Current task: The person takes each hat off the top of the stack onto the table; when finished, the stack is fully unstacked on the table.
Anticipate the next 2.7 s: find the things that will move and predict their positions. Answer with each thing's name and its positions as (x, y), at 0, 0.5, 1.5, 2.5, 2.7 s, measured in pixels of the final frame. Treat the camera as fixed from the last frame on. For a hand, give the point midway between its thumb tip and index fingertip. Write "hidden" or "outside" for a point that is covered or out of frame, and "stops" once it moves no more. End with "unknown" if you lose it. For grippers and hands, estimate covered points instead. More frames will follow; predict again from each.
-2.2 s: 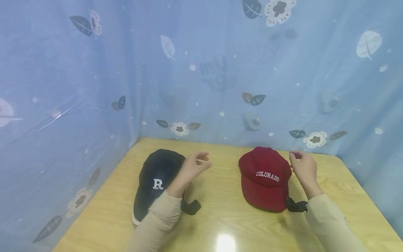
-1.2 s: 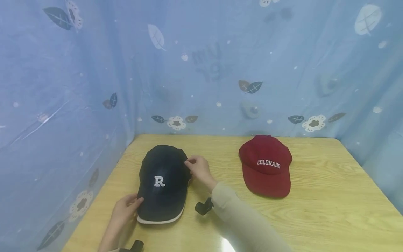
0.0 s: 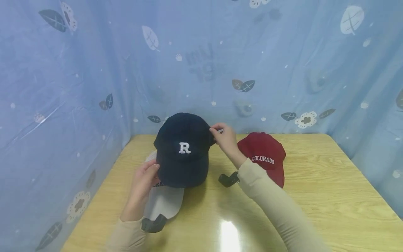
black cap with white R: (183, 149) (217, 158) stops
white COLORADO cap: (164, 199) (164, 199) (164, 199) (158, 172) hidden
left hand: (159, 165) (199, 171) (138, 178) (139, 190) unknown
right hand: (211, 130) (237, 141) (197, 156) (190, 153) unknown

